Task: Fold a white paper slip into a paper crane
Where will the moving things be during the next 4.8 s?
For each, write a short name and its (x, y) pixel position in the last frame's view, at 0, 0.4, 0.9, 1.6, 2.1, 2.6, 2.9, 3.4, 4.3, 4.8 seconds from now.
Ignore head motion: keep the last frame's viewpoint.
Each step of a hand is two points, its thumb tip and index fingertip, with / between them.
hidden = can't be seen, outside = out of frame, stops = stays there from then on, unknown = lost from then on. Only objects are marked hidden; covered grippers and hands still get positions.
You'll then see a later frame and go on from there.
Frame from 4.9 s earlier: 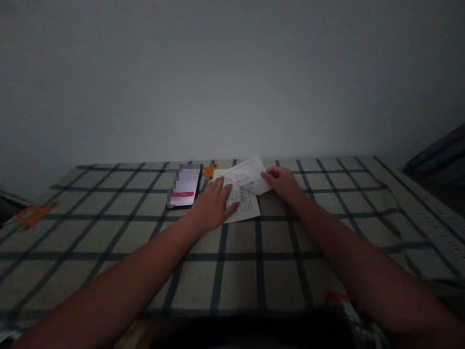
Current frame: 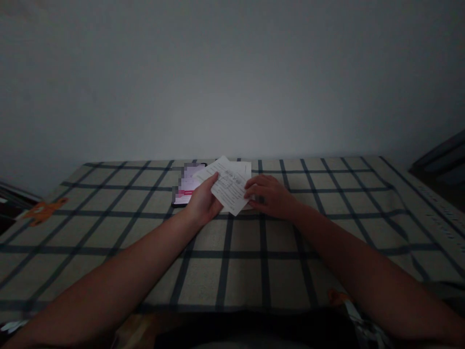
white printed paper slip: (227, 183) (235, 173) (241, 167) (244, 175) (245, 176) stops
left hand: (221, 173)/(232, 171) (239, 170)/(239, 160) (235, 164)/(239, 161) (256, 184)/(250, 173) (253, 183)/(250, 175) (252, 182)/(250, 176) (252, 182)/(250, 176) (253, 183)/(250, 175) (243, 173)/(249, 175) (238, 168)/(244, 168)
right hand: (249, 201)/(247, 199) (250, 194)/(251, 196) (257, 184)/(260, 191) (256, 183)/(261, 181) (258, 178)/(262, 184) (258, 180)/(260, 187) (258, 180)/(262, 186) stops

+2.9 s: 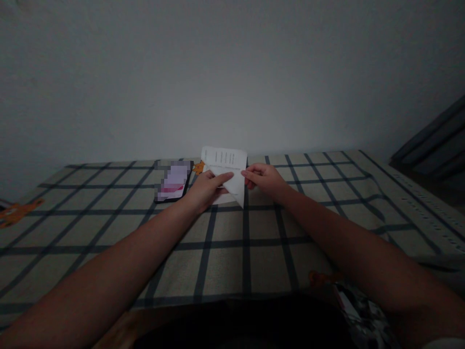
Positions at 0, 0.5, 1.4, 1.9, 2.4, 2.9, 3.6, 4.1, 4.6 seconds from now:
left hand: (234, 174)/(233, 171) (234, 175)/(233, 170) (226, 167)/(232, 169) (220, 163)/(227, 163) (232, 173)/(231, 167) (227, 165)/(227, 171) (211, 160)/(214, 162) (237, 177)/(237, 175) (234, 176)/(232, 174)

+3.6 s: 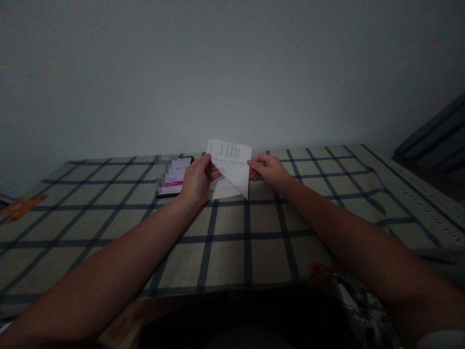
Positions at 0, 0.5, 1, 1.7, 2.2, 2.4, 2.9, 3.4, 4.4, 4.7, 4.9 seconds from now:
white printed paper slip: (232, 163) (232, 163) (228, 160) (230, 158) (231, 155) (233, 152) (236, 149) (240, 144) (231, 158) (231, 159) (232, 163)
left hand: (211, 154)/(215, 157) (238, 171)/(238, 170) (234, 170)/(233, 169) (239, 174)/(237, 178) (240, 174)/(237, 178) (241, 175)/(232, 183) (243, 177)/(240, 182) (243, 179)/(241, 183) (234, 165)/(231, 173) (233, 165)/(230, 174) (236, 170)/(234, 174)
right hand: (246, 162)/(250, 169) (245, 162)/(250, 168) (242, 163)/(246, 173) (242, 165)/(246, 173) (241, 169)/(245, 174) (241, 167)/(246, 173) (243, 164)/(248, 171) (245, 160)/(250, 167) (239, 174)/(245, 179) (242, 166)/(246, 177) (244, 167)/(249, 176)

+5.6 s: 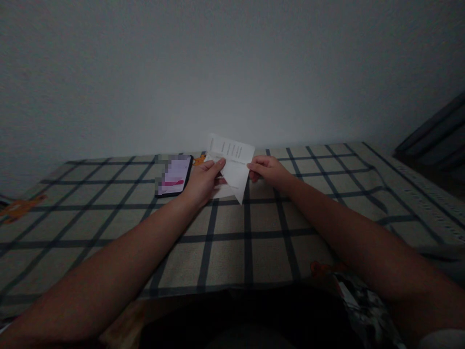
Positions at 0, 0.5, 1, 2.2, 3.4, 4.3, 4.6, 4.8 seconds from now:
white printed paper slip: (234, 163) (234, 164) (232, 162) (236, 157) (244, 163) (244, 205) (240, 210) (237, 210)
left hand: (228, 159)/(229, 164) (222, 156)/(219, 162) (235, 166)/(235, 170) (243, 178)/(244, 181) (225, 156)/(222, 161) (242, 182)/(238, 184) stops
right hand: (246, 166)/(251, 175) (247, 166)/(253, 174) (245, 163)/(251, 173) (246, 162)/(252, 172) (247, 162)/(246, 154) (241, 179)/(243, 178) stops

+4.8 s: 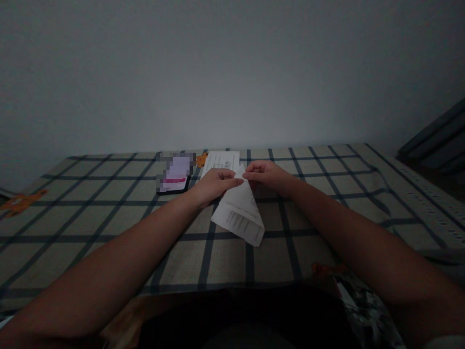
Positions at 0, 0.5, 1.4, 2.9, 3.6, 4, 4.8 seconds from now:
white printed paper slip: (239, 209) (236, 208) (237, 201) (238, 199) (241, 197) (242, 196) (241, 189)
left hand: (245, 182)/(240, 185) (244, 179)/(241, 183) (246, 180)/(244, 187) (243, 176)/(241, 183) (242, 178)/(243, 181) (245, 179)/(245, 183) (240, 171)/(241, 173)
right hand: (242, 178)/(246, 178) (243, 175)/(246, 174) (246, 166)/(251, 169) (243, 171)/(248, 171) (244, 171)/(250, 170) (243, 169)/(251, 171) (244, 171)/(247, 170)

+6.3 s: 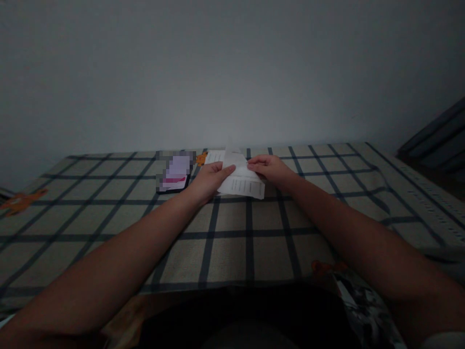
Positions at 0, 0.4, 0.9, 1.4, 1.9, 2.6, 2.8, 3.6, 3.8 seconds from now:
white printed paper slip: (240, 175) (240, 173) (237, 170) (235, 167) (235, 166) (246, 185) (245, 191) stops
left hand: (238, 168)/(236, 174) (237, 166)/(235, 170) (233, 161)/(233, 166) (230, 158)/(230, 162) (229, 158)/(228, 160) (242, 177)/(242, 178) (242, 173)/(239, 176) stops
right hand: (246, 167)/(244, 167) (247, 167)/(245, 165) (247, 166)/(246, 166) (248, 166)/(245, 165) (247, 164)/(243, 164) (245, 169)/(249, 171) (243, 174)/(248, 177) stops

